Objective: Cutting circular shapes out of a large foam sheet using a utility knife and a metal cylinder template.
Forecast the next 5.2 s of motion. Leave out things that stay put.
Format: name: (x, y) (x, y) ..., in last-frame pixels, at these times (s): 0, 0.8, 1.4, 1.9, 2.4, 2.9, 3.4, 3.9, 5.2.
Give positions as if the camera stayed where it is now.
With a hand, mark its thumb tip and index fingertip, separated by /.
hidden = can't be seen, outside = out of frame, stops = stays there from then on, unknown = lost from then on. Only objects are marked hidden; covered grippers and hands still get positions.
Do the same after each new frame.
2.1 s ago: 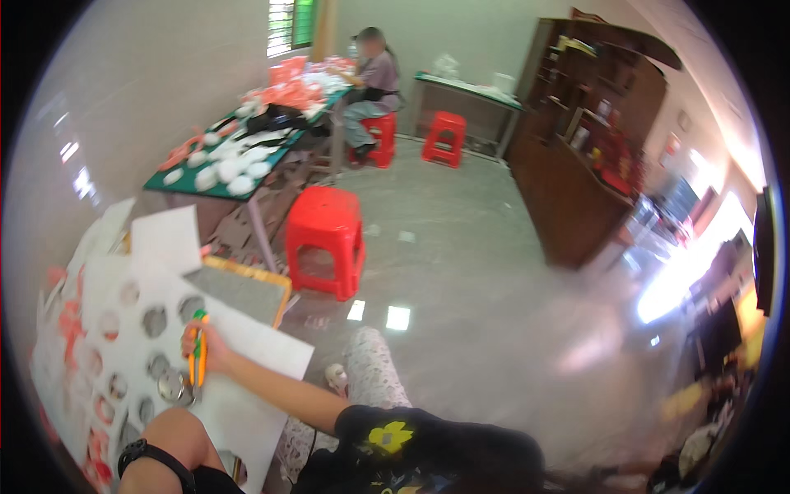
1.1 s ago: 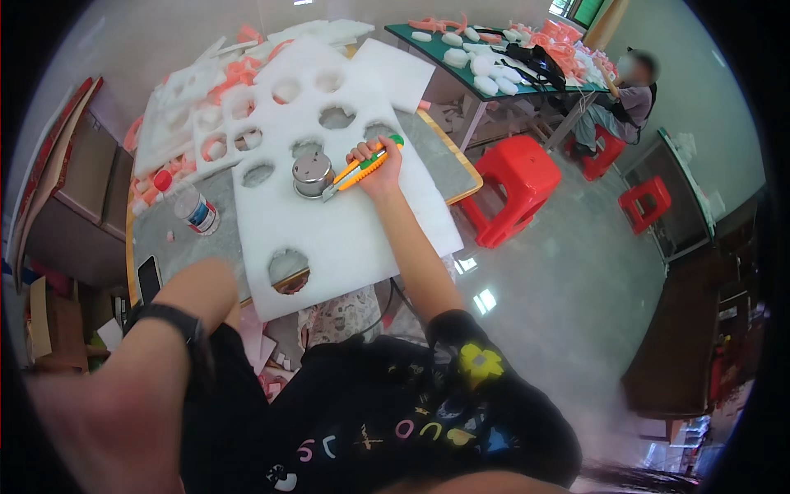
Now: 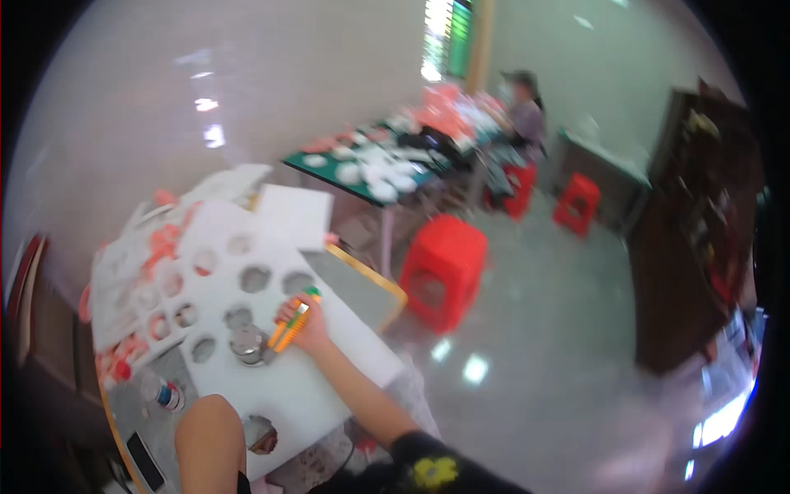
yellow and green utility knife: (293, 324) (293, 324) (290, 326) (292, 326) (295, 323) (310, 315) stops
metal cylinder template: (249, 345) (249, 345) (249, 345) (249, 345) (246, 342) (247, 342) (234, 338) (230, 337) (243, 341)
right hand: (292, 289)/(293, 305) (299, 293)/(300, 308) (296, 293)/(297, 309) (299, 295)/(300, 310) (305, 291)/(304, 306) (323, 288)/(321, 301) (324, 288)/(318, 295) (323, 288)/(320, 298) (315, 292)/(318, 299)

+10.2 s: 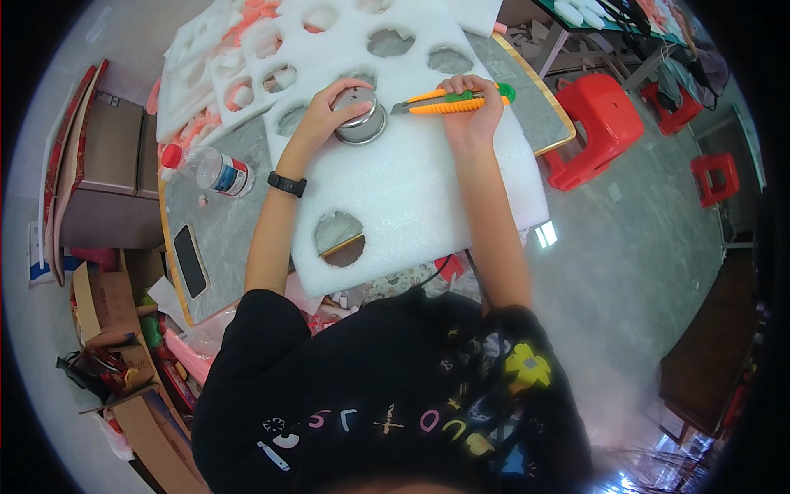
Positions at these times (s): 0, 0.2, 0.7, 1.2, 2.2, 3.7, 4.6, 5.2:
yellow and green utility knife: hidden (453, 102) (445, 95) (423, 90) (427, 95) (448, 104) (459, 97) (462, 97)
metal cylinder template: (358, 115) (358, 116) (352, 111) (344, 108) (339, 112) (355, 117) (368, 109) (369, 109)
left hand: (369, 106)/(369, 92) (368, 108)/(369, 95) (354, 105)/(359, 85) (344, 100)/(355, 88) (338, 99)/(346, 86) (358, 109)/(361, 93) (384, 105)/(382, 88) (384, 104)/(383, 86)

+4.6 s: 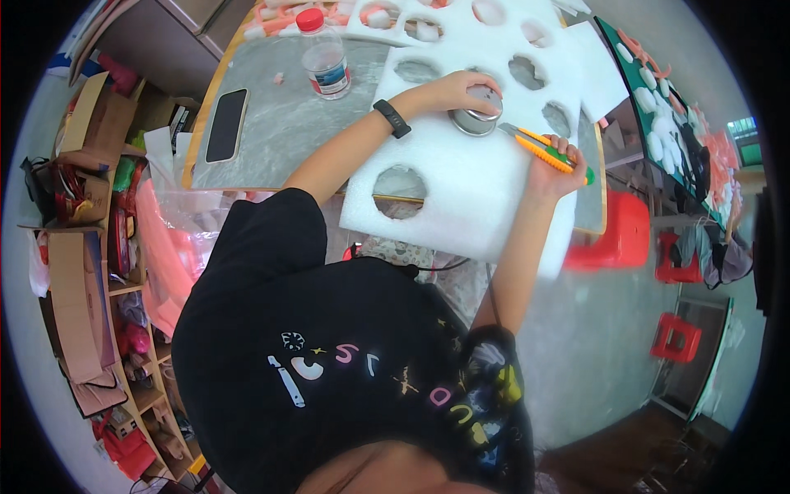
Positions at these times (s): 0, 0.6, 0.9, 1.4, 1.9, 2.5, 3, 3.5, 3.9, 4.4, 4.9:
yellow and green utility knife: (547, 151) (549, 152) (533, 146) (534, 146) (553, 136) (539, 124) (541, 136) (542, 142) (544, 133) (535, 144) (538, 146)
metal cylinder template: (478, 109) (478, 108) (460, 106) (461, 106) (466, 111) (478, 118) (487, 116) stops
left hand: (494, 116)/(498, 101) (494, 114)/(499, 100) (470, 104)/(479, 88) (467, 102)/(478, 92) (478, 113)/(485, 97) (490, 133)/(501, 106) (495, 140)/(510, 106) (485, 152)/(505, 115) (491, 137)/(509, 107) stops
right hand: (579, 153)/(571, 158) (577, 154)/(570, 157) (566, 150)/(549, 146) (557, 140)/(547, 146) (556, 122)/(554, 129) (537, 110)/(539, 119) (535, 117)/(539, 130) (538, 122)/(542, 135) (538, 118)/(544, 130) (533, 127)/(533, 139) (540, 128)/(539, 142)

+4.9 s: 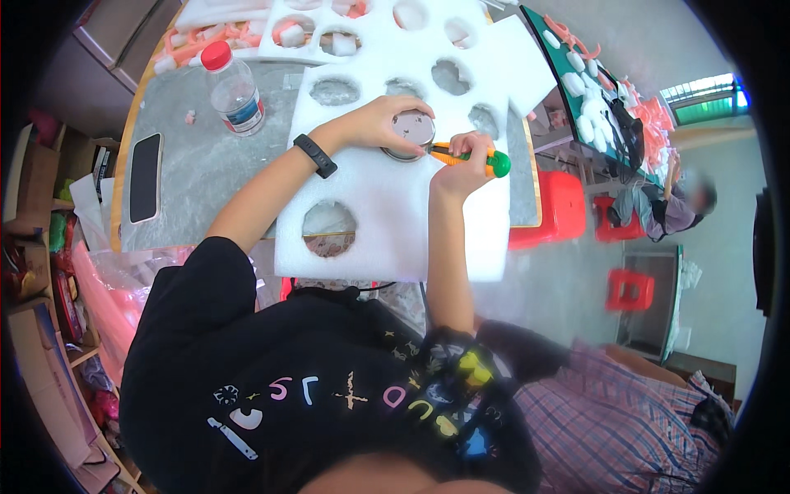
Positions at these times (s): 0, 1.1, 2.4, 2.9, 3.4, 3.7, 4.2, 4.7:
yellow and green utility knife: (469, 157) (467, 164) (465, 160) (492, 180) (475, 174) (473, 174) (468, 175) (460, 169)
right hand: (470, 137)/(470, 153) (470, 144)/(471, 160) (459, 137)/(463, 135) (480, 163)/(481, 160) (469, 154)/(469, 153) (467, 154)/(466, 154) (463, 154)/(461, 156) (456, 150)/(452, 153)

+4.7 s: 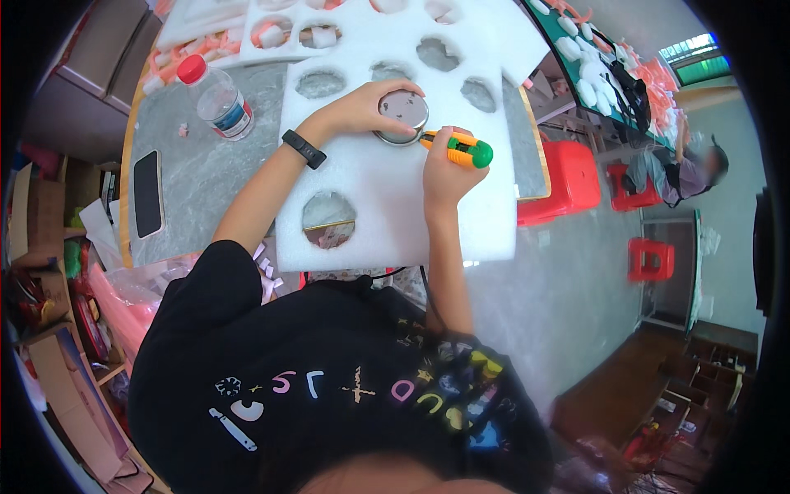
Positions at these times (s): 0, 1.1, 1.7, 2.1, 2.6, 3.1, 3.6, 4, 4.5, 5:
yellow and green utility knife: (456, 146) (458, 157) (455, 154) (452, 153) (432, 162) (435, 164) (438, 167) (461, 156) (455, 163) (452, 160)
right hand: (449, 127)/(445, 131) (448, 136)/(446, 139) (443, 135)/(443, 137) (444, 131)/(444, 133) (425, 139)/(429, 139) unknown

